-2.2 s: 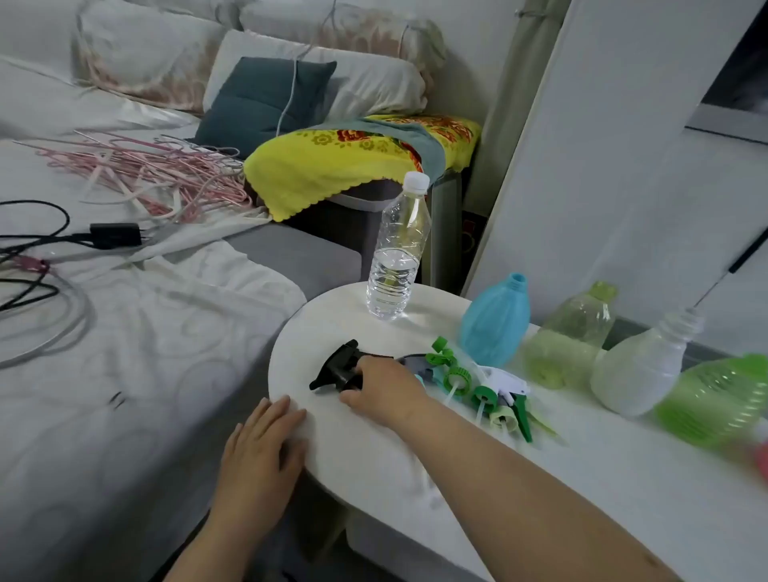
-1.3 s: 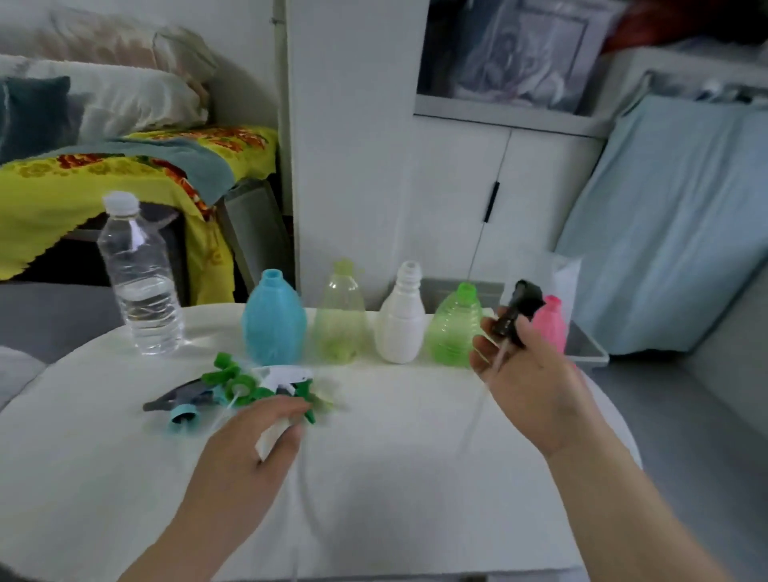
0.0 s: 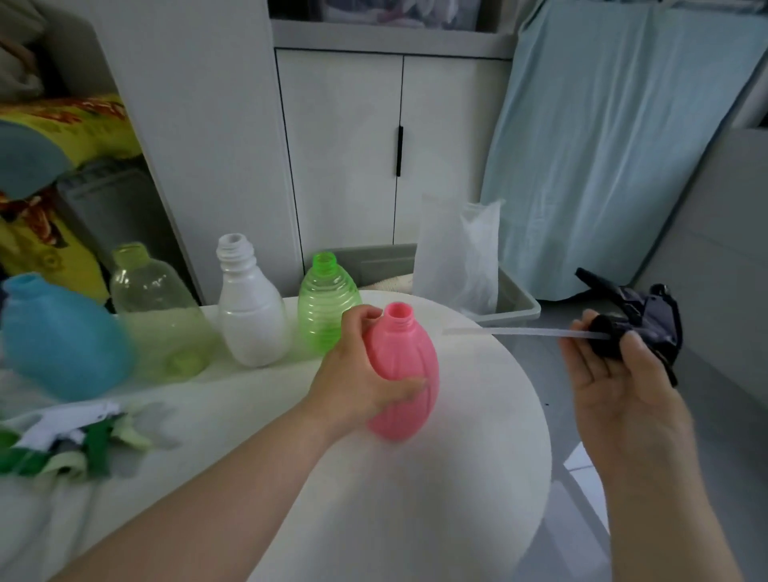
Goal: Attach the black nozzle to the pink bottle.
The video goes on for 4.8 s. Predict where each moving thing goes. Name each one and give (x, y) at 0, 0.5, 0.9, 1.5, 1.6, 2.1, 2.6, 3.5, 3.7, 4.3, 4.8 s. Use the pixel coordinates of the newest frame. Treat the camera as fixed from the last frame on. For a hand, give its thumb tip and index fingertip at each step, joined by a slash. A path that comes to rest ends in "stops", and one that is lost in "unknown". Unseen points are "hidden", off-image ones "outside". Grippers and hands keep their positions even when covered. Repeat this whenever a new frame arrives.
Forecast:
black spray nozzle: (642, 322) (525, 205) (338, 295) (351, 312) (350, 315) (356, 314) (360, 332) (346, 317) (348, 316) (359, 317) (363, 321)
pink bottle: (402, 373) (371, 406) (374, 405) (370, 410) (370, 412) (362, 412) (359, 415) (359, 418) (359, 417) (354, 420) (353, 423)
left hand: (426, 385)/(389, 317) (375, 441)/(335, 360) (375, 437)/(335, 356) (372, 438)/(331, 361) (369, 439)/(328, 363) (370, 441)/(332, 369) (357, 450)/(335, 370) (361, 450)/(334, 370) (360, 451)/(334, 372) stops
right hand: (619, 329)/(614, 311) (480, 262)/(480, 240) (331, 354)/(325, 333) (325, 367)/(329, 322) (340, 367)/(320, 333) (334, 359)/(319, 336) (345, 370)/(332, 360) (316, 365)/(345, 349) (330, 366)/(334, 325) (328, 367)/(324, 340) (314, 366)/(317, 362)

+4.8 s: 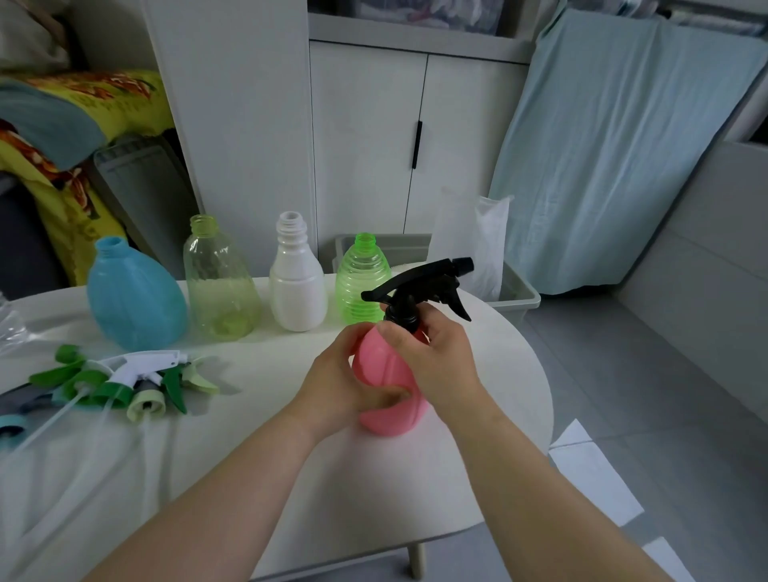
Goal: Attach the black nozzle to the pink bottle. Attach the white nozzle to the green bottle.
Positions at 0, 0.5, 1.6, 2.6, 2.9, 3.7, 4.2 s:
black spray nozzle: (420, 286) (421, 280) (460, 221) stops
pink bottle: (391, 378) (392, 373) (440, 295) stops
white spray nozzle with green trigger: (145, 367) (145, 367) (145, 367) (145, 367) (145, 367) (113, 361) (243, 301)
left hand: (404, 396)/(389, 331) (409, 386)/(374, 316) (355, 390)/(340, 349) outside outside outside outside
right hand: (373, 322)/(381, 317) (385, 314)/(401, 303) (442, 257)/(448, 234) (273, 319)/(274, 305) (89, 380)/(123, 376) (100, 376)/(104, 383) (230, 340)/(214, 325)

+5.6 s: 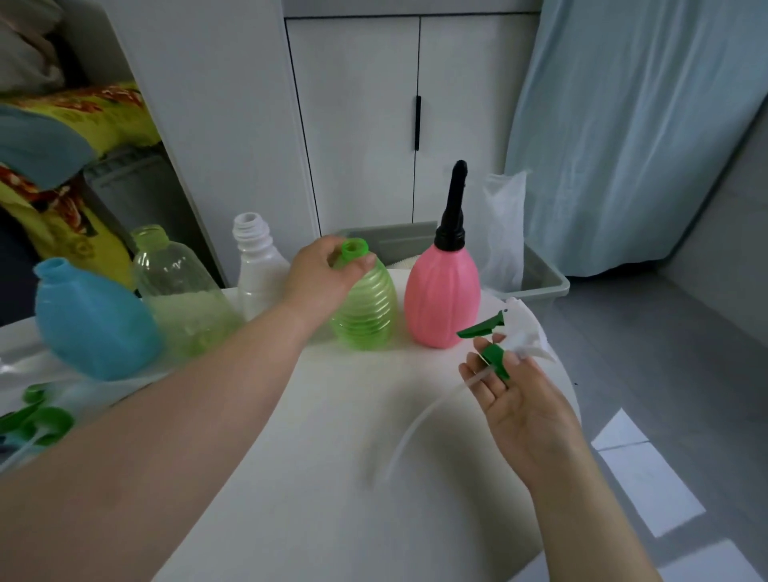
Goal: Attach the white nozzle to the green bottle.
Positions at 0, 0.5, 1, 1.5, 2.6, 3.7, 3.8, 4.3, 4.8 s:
white spray nozzle with green trigger: (516, 336) (558, 324) (508, 126) (330, 238) (324, 298) (328, 291) (329, 293) (323, 305) (309, 292)
green ribbed bottle: (362, 299) (320, 400) (320, 398) (317, 401) stops
left hand: (372, 250)/(361, 242) (333, 357)/(325, 330) (336, 401)/(292, 345) (331, 409)/(291, 361) (330, 408)/(285, 362) (328, 405)/(287, 366) (328, 408)/(287, 365) (327, 410)/(286, 369) (326, 406)/(286, 363)
right hand: (507, 357)/(501, 350) (538, 338)/(529, 327) (461, 160)/(460, 146) (297, 298)/(294, 264) (298, 346)/(289, 332) (301, 348)/(294, 319) (305, 347)/(294, 322) (282, 352)/(277, 357) (277, 344)/(281, 330)

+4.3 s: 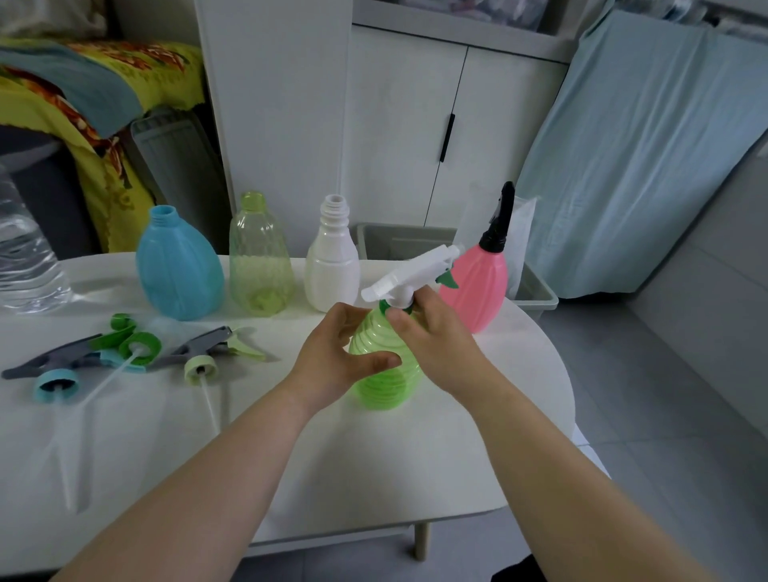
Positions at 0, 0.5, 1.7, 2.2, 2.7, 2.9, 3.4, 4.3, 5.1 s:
white spray nozzle with green trigger: (410, 277) (401, 266) (391, 263) (403, 268) (411, 272) (415, 271) (413, 267) (415, 276) (413, 262)
left hand: (397, 360)/(373, 323) (397, 356)/(374, 318) (399, 355)/(375, 319) (394, 374)/(397, 301) (406, 376)/(396, 310) stops
right hand: (382, 307)/(390, 308) (379, 300)/(394, 288) (387, 305)/(382, 284) (392, 315)/(399, 292) (408, 317)/(397, 284) (397, 314)/(408, 298) (399, 310)/(398, 293) (391, 312)/(408, 291) (389, 303)/(398, 283)

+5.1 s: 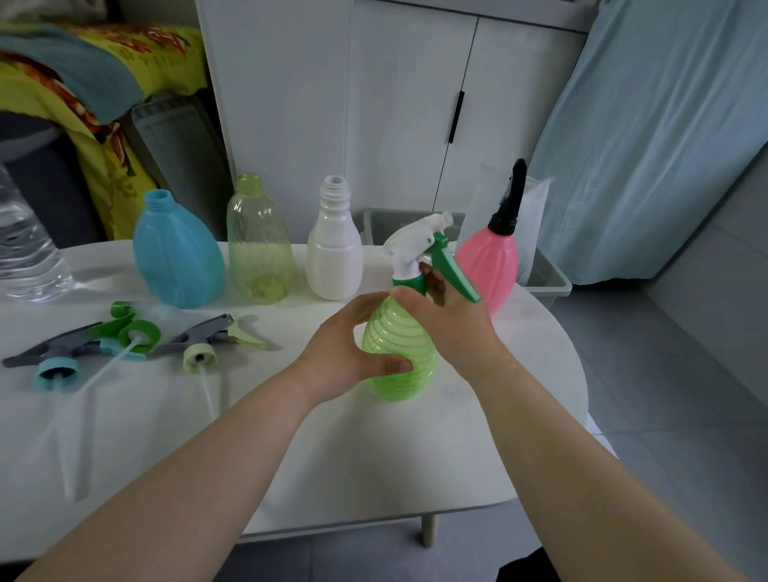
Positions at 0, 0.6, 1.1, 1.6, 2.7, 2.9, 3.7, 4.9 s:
white spray nozzle with green trigger: (416, 246) (410, 260) (399, 260) (410, 252) (436, 260) stops
right hand: (391, 289)/(400, 269) (410, 291)/(404, 260) (409, 300)/(406, 276) (391, 300)/(402, 276) (417, 301)/(412, 281) (397, 296)/(435, 281) (409, 298)/(415, 282) (397, 295)/(406, 281)

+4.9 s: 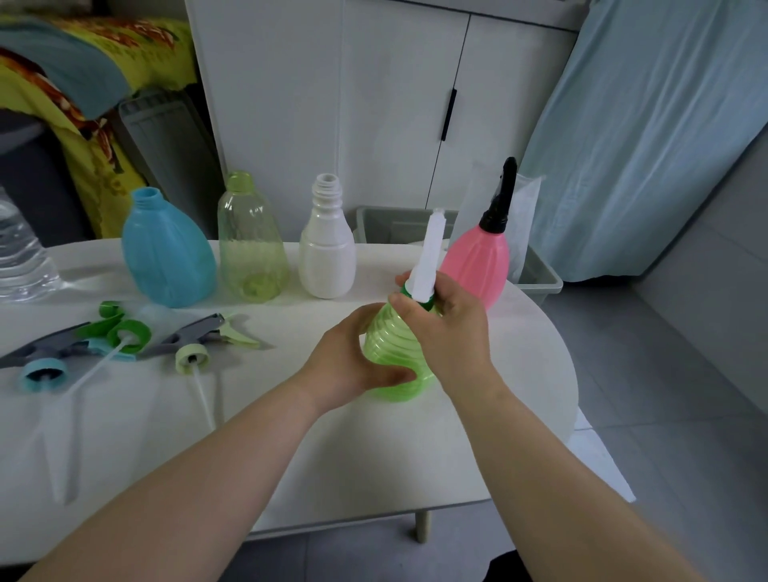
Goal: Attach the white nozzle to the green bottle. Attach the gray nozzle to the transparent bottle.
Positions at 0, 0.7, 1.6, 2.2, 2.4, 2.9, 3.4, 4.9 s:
white spray nozzle with green trigger: (426, 258) (431, 172) (424, 187) stops
green ribbed bottle: (400, 348) (404, 251) (404, 263) stops
gray spray nozzle with pale yellow trigger: (197, 332) (197, 332) (197, 332) (197, 332) (197, 332) (204, 327) (359, 220) (481, 83)
transparent yellowish bottle: (252, 239) (252, 239) (252, 239) (252, 239) (252, 239) (252, 239) (252, 239) (266, 323)
left hand: (411, 373)/(397, 306) (360, 366)/(349, 320) (355, 363)/(346, 323) (167, 402)/(182, 360) (180, 412)/(172, 363) (188, 410)/(173, 358) (214, 328)/(209, 291) (273, 318)/(245, 253)
right hand: (389, 293)/(398, 279) (406, 207)/(418, 202) (410, 221)/(437, 198) (265, 313)/(272, 296) (173, 355)/(205, 345) (187, 343)/(205, 337) (336, 245)/(330, 244) (445, 95)/(442, 89)

